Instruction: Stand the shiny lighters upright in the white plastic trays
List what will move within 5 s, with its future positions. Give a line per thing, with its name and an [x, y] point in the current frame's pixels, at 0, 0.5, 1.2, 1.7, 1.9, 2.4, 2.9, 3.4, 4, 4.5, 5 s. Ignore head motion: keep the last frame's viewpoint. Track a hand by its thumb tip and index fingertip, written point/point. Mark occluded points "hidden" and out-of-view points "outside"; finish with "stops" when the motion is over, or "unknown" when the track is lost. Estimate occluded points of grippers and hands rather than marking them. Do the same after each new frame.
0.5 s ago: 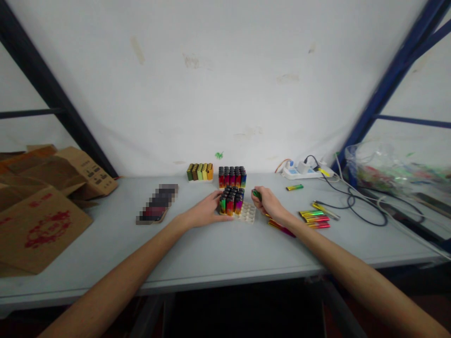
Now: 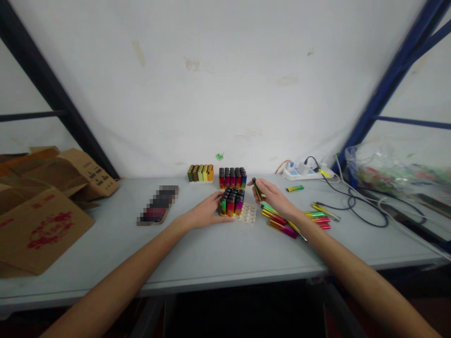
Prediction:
green and gold lighter: [257, 190] [242, 207] [238, 208] stops
green and gold lighter: [295, 189] [295, 189] [295, 189] [295, 189] [291, 189] [277, 182] [263, 186] [259, 187] [258, 194] [250, 196] [249, 197]
right hand: [255, 183]/[252, 191] [243, 202]/[250, 206] [236, 209]/[242, 210] [249, 194]/[254, 200] [289, 185]/[282, 179] [276, 187]/[278, 185] [260, 184]/[263, 190] [254, 185]/[256, 195] [248, 192]/[257, 201] [248, 191]/[255, 200] [246, 195]/[253, 201]

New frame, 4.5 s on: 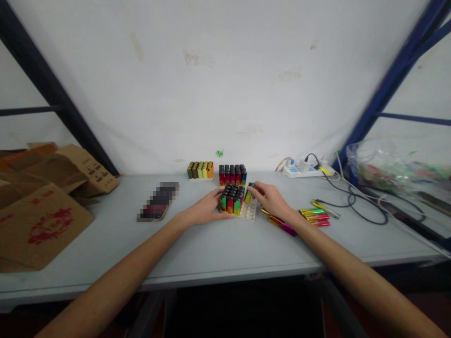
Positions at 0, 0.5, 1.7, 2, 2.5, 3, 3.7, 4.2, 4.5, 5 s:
green and gold lighter: hidden hidden [270, 205] [266, 187] [260, 189] [259, 188] [265, 188] [263, 188] [261, 188] [250, 197]
right hand: [247, 188]/[255, 197] [246, 192]/[253, 198] [272, 207]/[276, 207] [267, 192]/[265, 188] [259, 193]/[261, 192] [258, 191]/[258, 190] [254, 188]/[266, 196] [253, 189]/[262, 196] [252, 187]/[257, 193] [249, 195]/[258, 202]

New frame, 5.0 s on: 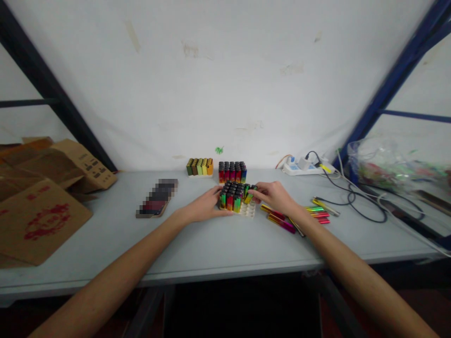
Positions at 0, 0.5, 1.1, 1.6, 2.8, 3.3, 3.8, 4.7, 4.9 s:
red and gold lighter: [273, 211] [273, 211] [269, 193] [268, 184] [265, 182] [261, 190] [250, 198] [246, 199] [246, 199]
right hand: [249, 192]/[258, 200] [255, 191]/[262, 197] [267, 198]/[269, 197] [263, 183]/[268, 188] [258, 182]/[266, 191] [254, 186]/[259, 192] [247, 197]/[257, 200] [254, 207]/[259, 207] [279, 231]/[272, 221]

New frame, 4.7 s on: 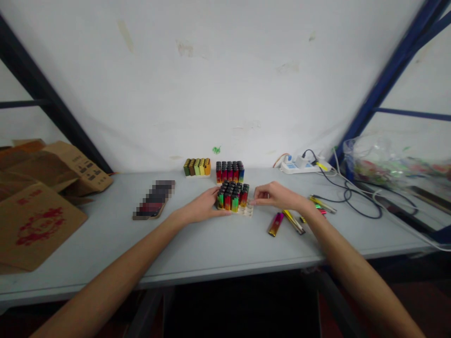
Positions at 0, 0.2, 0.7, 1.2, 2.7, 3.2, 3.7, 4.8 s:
magenta and gold lighter: [276, 223] [276, 223] [261, 194] [265, 188] [260, 182] [246, 201] stops
silver and gold lighter: [293, 222] [293, 222] [293, 222] [293, 222] [293, 222] [293, 222] hidden [267, 193]
right hand: [252, 207]/[257, 206] [277, 230]/[270, 220] [263, 194]/[259, 195] [258, 182]/[259, 193] [252, 182]/[253, 186] [245, 198]/[252, 202] [240, 204]/[250, 206] [268, 195]/[264, 193]

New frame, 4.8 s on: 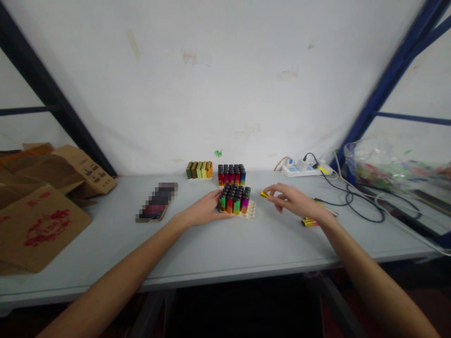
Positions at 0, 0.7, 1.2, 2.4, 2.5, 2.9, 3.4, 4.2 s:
silver and gold lighter: [268, 196] [263, 186] [268, 180] [255, 202] [250, 206] [245, 208] stops
silver and gold lighter: [324, 208] [324, 208] [324, 208] [324, 208] [324, 208] [324, 208] [324, 208] [292, 203]
bunch of red and green shiny lighters: [310, 221] [310, 221] [310, 221] [310, 221] [310, 221] [310, 221] [310, 221] [291, 212]
right hand: [269, 198]/[265, 196] [259, 184]/[258, 190] [261, 178]/[270, 191] [251, 199]/[260, 205] [249, 205]/[258, 210] [245, 209]/[250, 210] [263, 202]/[266, 202] [288, 220]/[282, 202]

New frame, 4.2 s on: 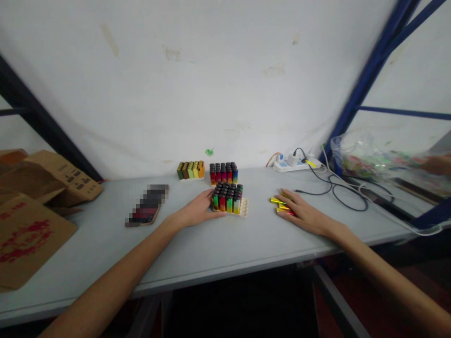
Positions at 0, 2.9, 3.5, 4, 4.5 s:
silver and gold lighter: [283, 198] [268, 194] [265, 193] [251, 181] [252, 180]
bunch of red and green shiny lighters: [282, 207] [258, 205] stops
black cable: [340, 190] [375, 189] [379, 196] stops
right hand: [280, 215]/[274, 198] [346, 180]/[348, 184] [269, 194]/[271, 193] [253, 175]/[253, 178] [251, 178]/[249, 183]

